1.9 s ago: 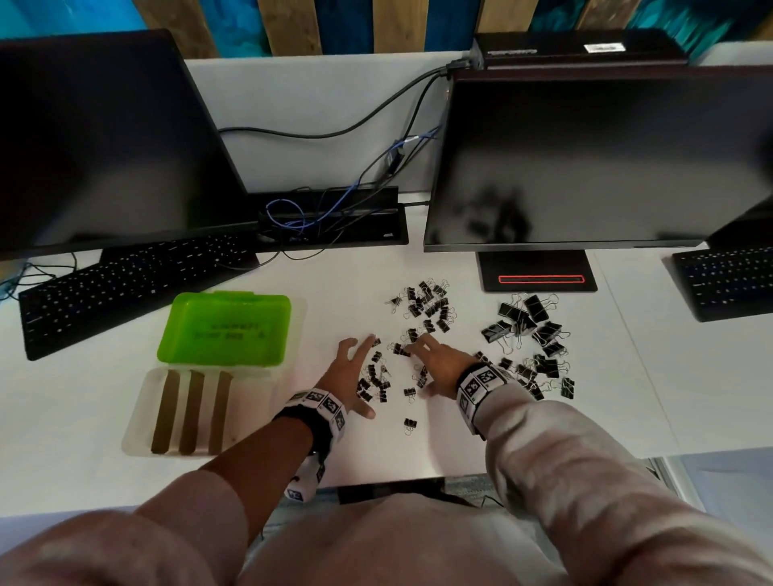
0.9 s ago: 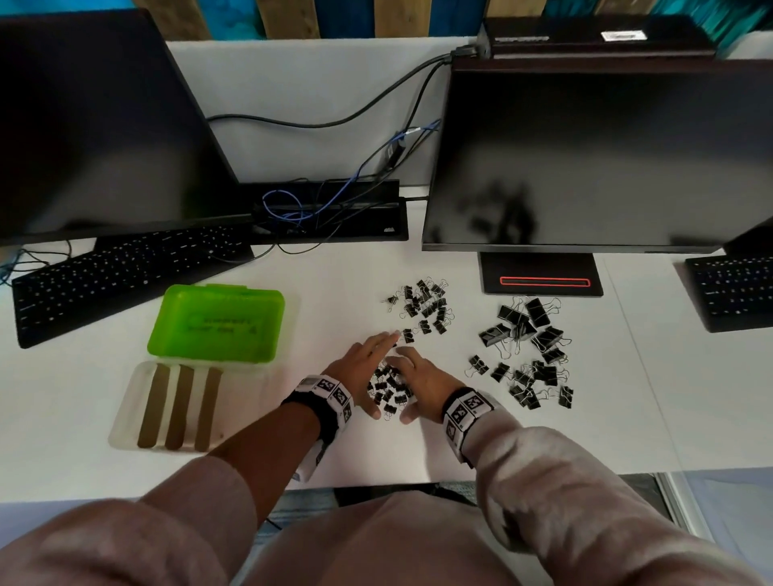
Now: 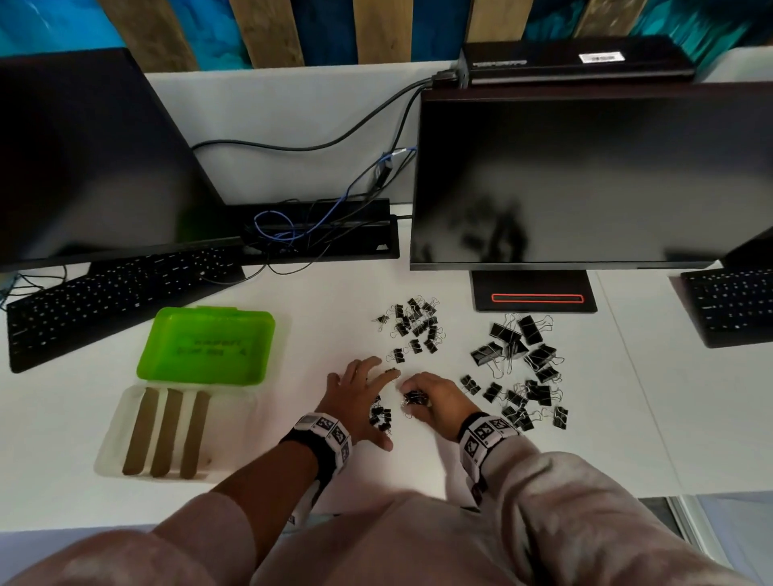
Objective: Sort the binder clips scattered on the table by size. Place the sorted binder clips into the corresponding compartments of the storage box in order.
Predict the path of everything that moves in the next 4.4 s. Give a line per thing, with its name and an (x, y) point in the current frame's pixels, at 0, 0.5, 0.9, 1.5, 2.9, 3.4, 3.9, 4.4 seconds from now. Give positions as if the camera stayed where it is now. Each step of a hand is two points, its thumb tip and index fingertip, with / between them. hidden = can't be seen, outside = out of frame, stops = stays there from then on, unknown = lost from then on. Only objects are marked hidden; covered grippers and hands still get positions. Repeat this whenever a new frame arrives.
bunch of small black binder clips: (397, 408) (415, 401) (409, 389) (296, 352) (150, 390) (150, 395) (136, 418) (141, 412)
left hand: (392, 447)/(394, 372) (390, 415)/(385, 407) (388, 387)/(378, 385) (279, 354)/(273, 355) (131, 411)/(113, 400) (133, 417)/(115, 392) (119, 429)/(103, 405) (115, 422)/(118, 394)
right hand: (406, 408)/(404, 392) (418, 407)/(413, 393) (414, 399)/(410, 383) (289, 365)/(286, 352) (128, 391)/(121, 378) (124, 397)/(116, 385) (122, 415)/(101, 424) (132, 403)/(114, 414)

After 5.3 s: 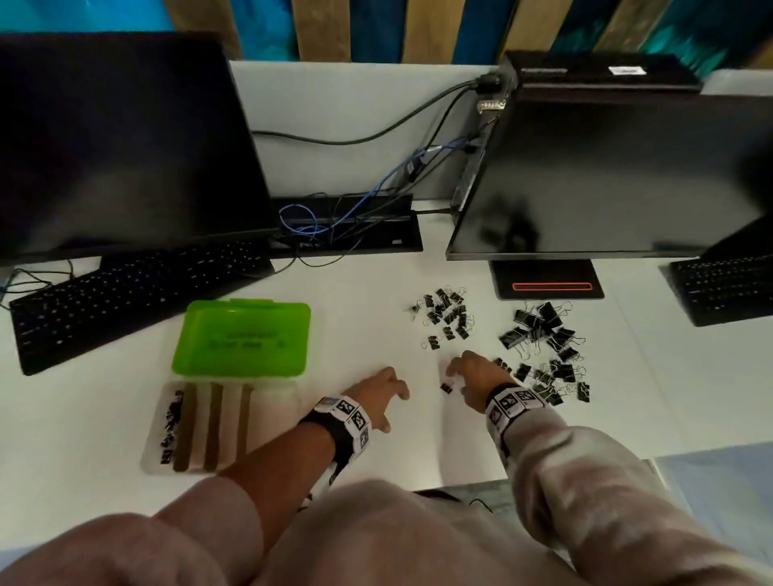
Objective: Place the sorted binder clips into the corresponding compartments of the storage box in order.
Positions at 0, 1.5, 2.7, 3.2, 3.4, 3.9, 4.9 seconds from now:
small black binder clip: (447, 387) (156, 439) hidden hidden hidden hidden hidden
bunch of medium black binder clips: (446, 313) (446, 313) (443, 317) (414, 342) (400, 350) (371, 351) (192, 414)
medium black binder clip: hidden hidden hidden hidden (410, 324) (348, 327) (348, 327)
left hand: (385, 429)/(403, 396) (135, 472)/(144, 419) (420, 361)/(411, 291) (412, 359)/(410, 339) (398, 370)/(400, 346) (347, 367)/(355, 355) (196, 438)/(189, 424)
right hand: (464, 394)/(449, 376) (168, 434)/(159, 442) (457, 347)/(443, 292) (420, 353)/(417, 341) (408, 357)/(409, 349) (382, 355)/(384, 352) (183, 416)/(185, 410)

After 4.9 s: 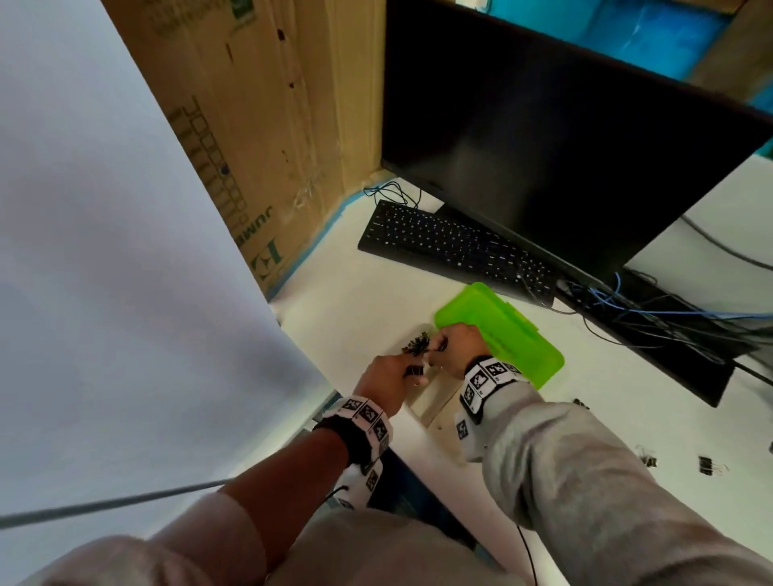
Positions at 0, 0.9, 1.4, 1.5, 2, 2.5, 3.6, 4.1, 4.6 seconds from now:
medium black binder clip: (705, 465) (705, 465) (705, 465) (705, 465) (641, 461) (615, 496) hidden hidden hidden
pair of medium black binder clips: (649, 460) (649, 460) (649, 460) (649, 460) (662, 476) (675, 496) hidden hidden hidden
left hand: (427, 378)/(428, 365) (417, 366)/(429, 345) (549, 434)/(566, 413) (561, 460)/(583, 424) (568, 486)/(611, 436) (581, 467)/(592, 477) (413, 378)/(420, 376) (415, 379)/(411, 356) (432, 377)/(440, 358)
right hand: (429, 355)/(433, 353) (453, 355)/(436, 351) (617, 427)/(589, 410) (644, 442)/(624, 419) (647, 472)/(654, 438) (636, 501)/(628, 493) (437, 358)/(430, 356) (435, 369)/(424, 362) (465, 384)/(450, 381)

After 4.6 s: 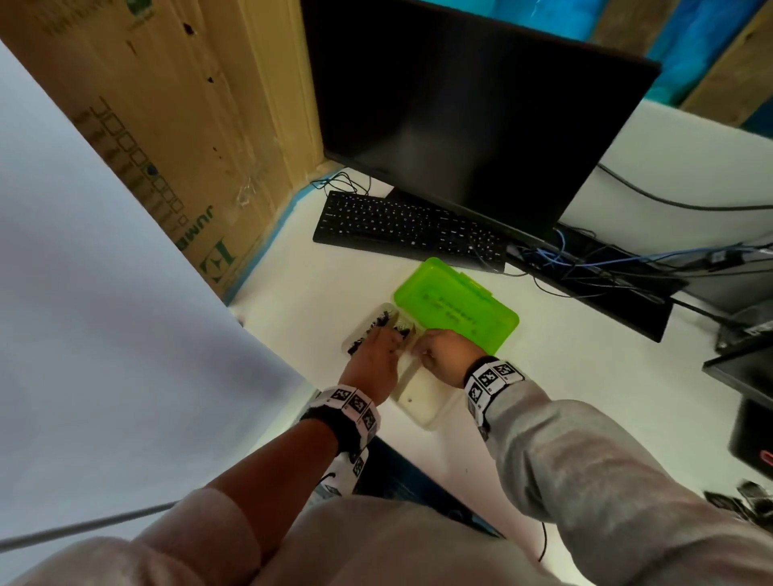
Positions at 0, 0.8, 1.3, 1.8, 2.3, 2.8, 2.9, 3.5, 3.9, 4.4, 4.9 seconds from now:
left hand: (393, 351)/(400, 333) (553, 474)/(572, 467) (521, 397)/(529, 394) (385, 343)/(390, 343) (384, 363)/(386, 353) (379, 353)/(386, 352) (380, 353)/(388, 349) (388, 351)/(398, 349) (390, 362)/(385, 361) (382, 376)/(381, 367) (382, 371)/(372, 331)
right hand: (426, 354)/(413, 354) (640, 489)/(628, 457) (547, 379)/(536, 372) (414, 321)/(404, 320) (402, 318)/(394, 314) (411, 336)/(400, 320) (417, 338)/(403, 321) (420, 343)/(405, 344) (409, 343)/(409, 345) (407, 344)/(408, 346) (404, 344)/(403, 342)

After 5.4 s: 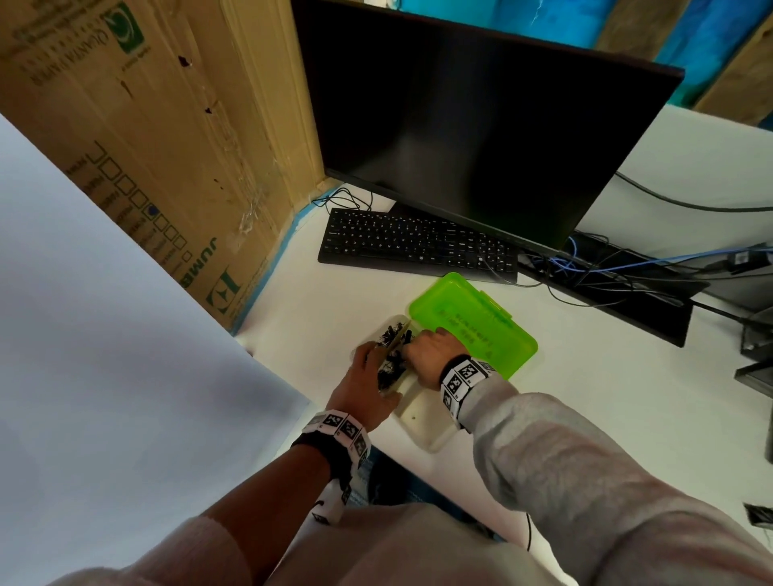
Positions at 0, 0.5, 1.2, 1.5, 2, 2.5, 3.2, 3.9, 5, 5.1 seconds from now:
bunch of large black binder clips: hidden outside outside outside (764, 543) (685, 529) (558, 429) (423, 370) (421, 355) (422, 355)
left hand: (400, 396)/(388, 349) (545, 402)/(553, 358) (717, 575)/outside outside (692, 539)/(711, 525) (637, 517)/(646, 502) (528, 428)/(528, 422) (407, 378)/(410, 374) (416, 397)/(406, 362) (411, 397)/(405, 363)
right hand: (421, 364)/(412, 359) (585, 399)/(568, 383) outside (766, 565)/outside (724, 559)/(758, 535) (664, 541)/(667, 509) (564, 441)/(569, 430) (428, 386)/(430, 375) (415, 356)/(422, 342) (415, 353)/(422, 337)

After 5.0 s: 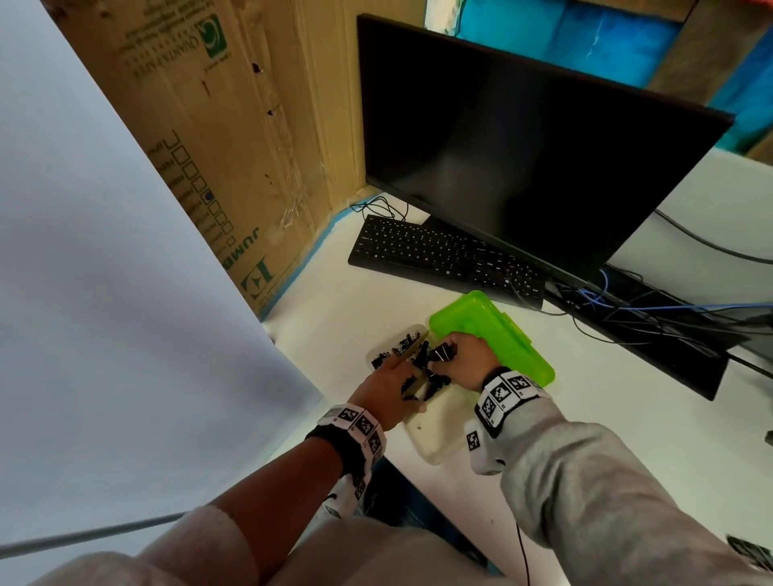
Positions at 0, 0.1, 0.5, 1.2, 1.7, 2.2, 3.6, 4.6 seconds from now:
bunch of large black binder clips: (435, 366) (435, 367) (431, 374) (435, 376) (417, 390) stops
left hand: (424, 406)/(419, 371) (420, 405)/(418, 372) (420, 393)/(425, 370) (420, 383)/(436, 378) (516, 442)/(538, 434) (554, 462)/(571, 445) (411, 405)/(410, 391) (406, 401)/(400, 391)
right hand: (429, 365)/(437, 354) (429, 363)/(438, 348) (433, 384)/(436, 359) (485, 371)/(470, 365) (574, 469)/(559, 457) (737, 564)/(724, 534) (428, 385)/(423, 389) (427, 384)/(416, 385)

